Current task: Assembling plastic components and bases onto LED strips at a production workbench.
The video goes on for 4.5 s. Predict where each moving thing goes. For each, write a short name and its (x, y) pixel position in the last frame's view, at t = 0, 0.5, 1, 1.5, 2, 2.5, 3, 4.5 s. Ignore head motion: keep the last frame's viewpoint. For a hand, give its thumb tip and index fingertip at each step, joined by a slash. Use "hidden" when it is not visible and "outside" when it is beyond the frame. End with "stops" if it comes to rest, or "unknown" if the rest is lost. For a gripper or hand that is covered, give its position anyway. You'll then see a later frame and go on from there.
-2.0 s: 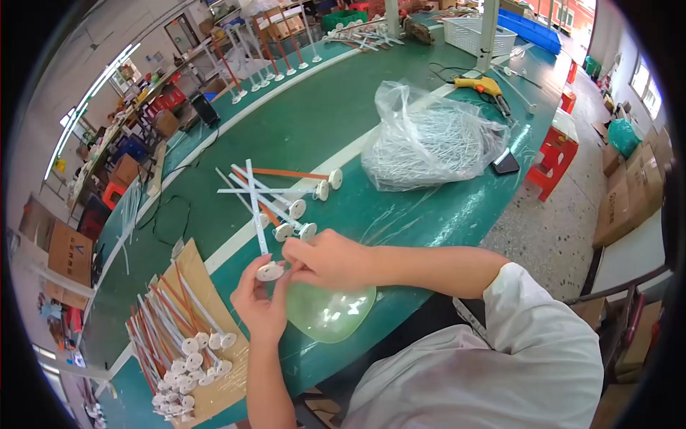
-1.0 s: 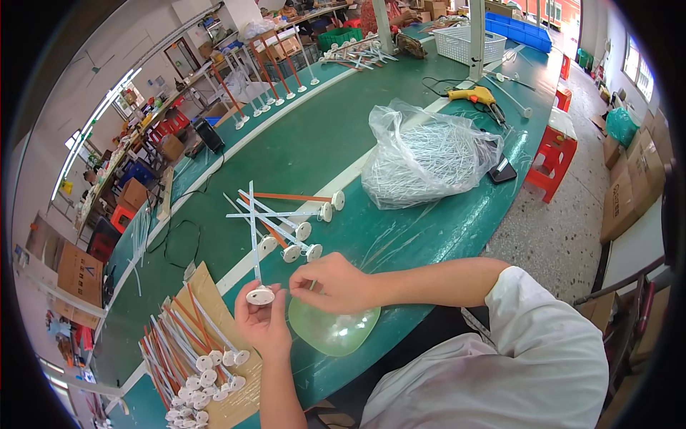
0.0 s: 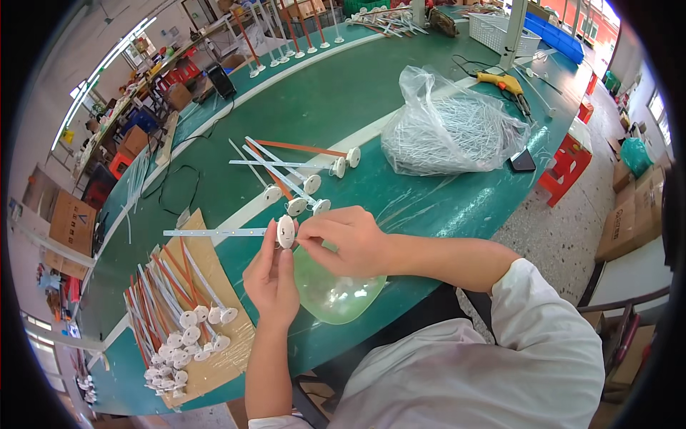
white LED strip with round base: (236, 233) (247, 233) (243, 243) (246, 241) (213, 219) (122, 300) hidden hidden
white LED strip with round base: (293, 187) (293, 187) (293, 187) (293, 187) (293, 187) (293, 187) (293, 187) (239, 189)
left hand: (285, 250)/(274, 218) (287, 247)/(276, 218) (292, 253)/(285, 228) (291, 255)/(279, 231) (253, 244)/(244, 225) (141, 327)/(141, 323) (165, 293)/(150, 277) (289, 256)/(301, 239)
right hand: (309, 241)/(309, 237) (310, 239)/(307, 234) (308, 250)/(307, 244) (304, 251)/(302, 243) (307, 232)/(300, 225) (306, 232)/(309, 226) outside/(408, 425) (310, 254)/(298, 246)

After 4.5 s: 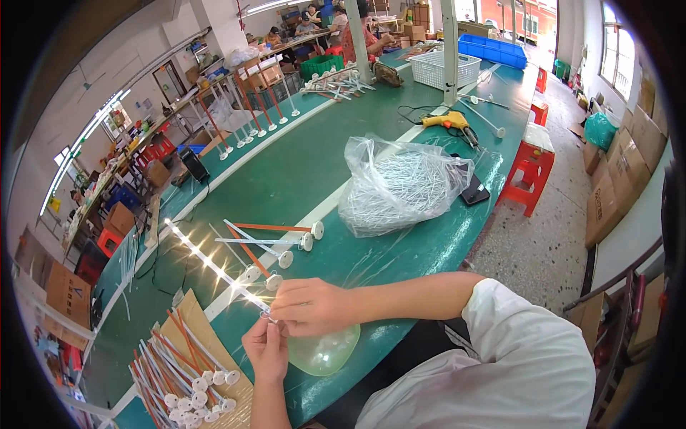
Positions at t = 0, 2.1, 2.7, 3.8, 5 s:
white LED strip with round base: (222, 273) (222, 319) (219, 323) (223, 332) (208, 319)
left hand: (273, 324)/(281, 308) (278, 320)/(256, 301) (273, 320)/(255, 308) (264, 328)/(241, 297) (269, 316)/(265, 298)
right hand: (289, 320)/(277, 315) (289, 326)/(292, 305) (287, 324)/(283, 305) (288, 320)/(282, 316) (283, 321)/(281, 316)

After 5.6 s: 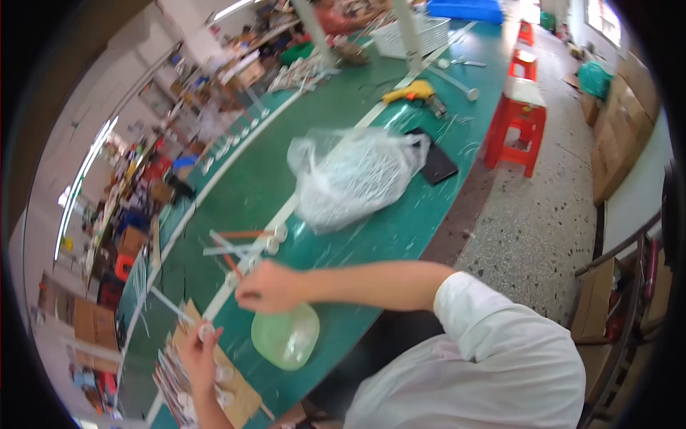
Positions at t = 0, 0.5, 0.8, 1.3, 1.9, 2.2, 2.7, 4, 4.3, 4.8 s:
white LED strip with round base: (182, 314) (150, 374) (152, 363) (165, 337) (169, 330) (168, 376) hidden hidden hidden hidden
white LED strip with round base: (244, 249) (244, 249) (244, 249) (244, 249) (244, 249) (244, 249) (244, 249) (208, 282) (212, 289) (192, 295)
left hand: (212, 332)/(208, 320) (173, 388)/(173, 378) (190, 384)/(181, 371) (208, 376)/(202, 360) (205, 377)/(202, 362) (183, 393)/(181, 383) (183, 359)/(175, 359) (254, 321)/(245, 298) (244, 321)/(243, 298) (227, 316)/(211, 295)
right hand: (250, 304)/(250, 300) (265, 287)/(262, 284) (267, 285)/(263, 283) (265, 292)/(262, 290) unknown

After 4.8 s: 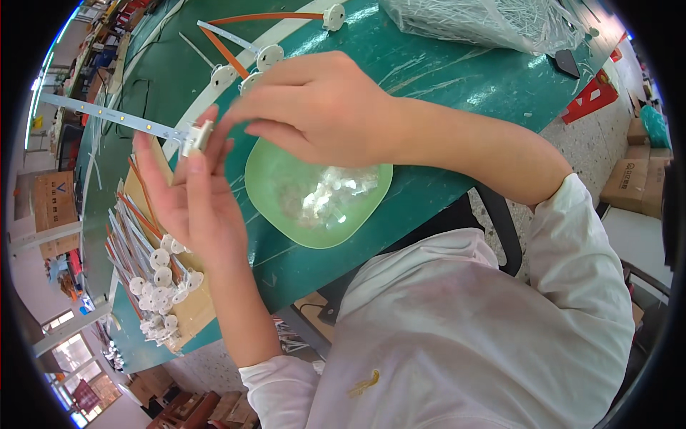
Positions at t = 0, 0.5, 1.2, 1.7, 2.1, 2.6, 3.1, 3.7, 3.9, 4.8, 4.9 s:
white LED strip with round base: (131, 121) (184, 115) (202, 109) (207, 118) (200, 120) (174, 125) (166, 164) (161, 136) (133, 150) (158, 183) (158, 183)
white LED strip with round base: (240, 42) (240, 42) (240, 42) (240, 42) (240, 42) (240, 42) (240, 42) (240, 42) (240, 42) (201, 47) (162, 75)
left hand: (196, 157)/(169, 118) (191, 152)/(209, 108) (206, 142)/(225, 111) (232, 143)/(222, 116) (227, 147)/(219, 127) (220, 159)/(207, 108) (243, 153)/(212, 114) (219, 137)/(206, 110) (204, 138)/(195, 118) (237, 145)/(212, 138) (248, 144)/(205, 114)
right hand: (261, 129)/(248, 122) (309, 178)/(303, 172) (308, 181)/(292, 173) (263, 134)/(266, 108) (261, 139)/(262, 119) (257, 136)/(255, 130) (269, 144)/(256, 132) (275, 84)/(263, 78) (289, 50)/(281, 43) (264, 97)/(249, 87) (258, 130)/(241, 126)

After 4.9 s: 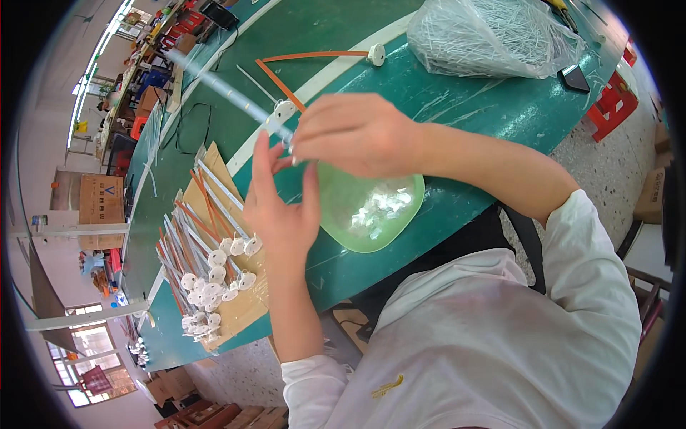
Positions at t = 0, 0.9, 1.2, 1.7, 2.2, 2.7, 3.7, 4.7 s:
white LED strip with round base: (242, 103) (256, 145) (218, 169) (223, 184) (260, 175) (265, 151) (258, 175) (257, 183)
left hand: (308, 165)/(274, 138) (313, 168)/(296, 150) (279, 155)/(259, 153) (281, 153)/(263, 147) (280, 166)/(260, 152) (302, 167)/(296, 155) (319, 168)/(285, 137) (325, 168)/(289, 148)
right hand: (319, 153)/(308, 149) (317, 169)/(299, 170) (317, 153)/(295, 135) (339, 182)/(337, 173) (314, 159)/(311, 142) (312, 158)/(309, 145) (318, 173)/(316, 174) (314, 180)/(309, 181)

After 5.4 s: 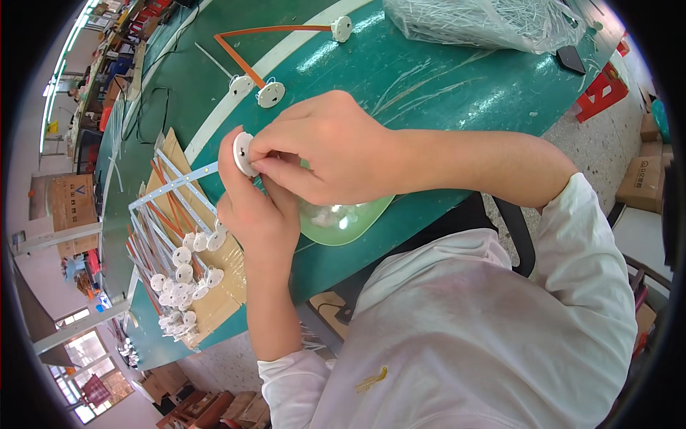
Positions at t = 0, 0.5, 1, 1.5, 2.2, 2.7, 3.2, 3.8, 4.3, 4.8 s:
white LED strip with round base: (194, 176) (197, 178) (194, 174) (191, 174) (187, 202) stops
orange-backed LED strip with round base: (290, 28) (290, 28) (290, 28) (300, 16) (244, 54) (213, 119) (198, 119) (224, 112) (196, 120) (202, 115)
left hand: (272, 158)/(240, 126) (275, 157)/(241, 129) (242, 145)/(228, 134) (232, 153)/(226, 153) (247, 154)/(223, 137) (286, 156)/(255, 109) (278, 153)/(261, 120) (281, 148)/(259, 119) (253, 142)/(244, 121) (270, 142)/(263, 127)
right hand: (272, 163)/(269, 162) (272, 163)/(270, 162) (280, 89)/(273, 81) (334, 41)/(337, 39) (294, 76)/(287, 66) (289, 143)/(279, 139) (293, 147)/(281, 154) (291, 138)/(273, 150) (309, 110)/(296, 110) (339, 137)/(336, 131)

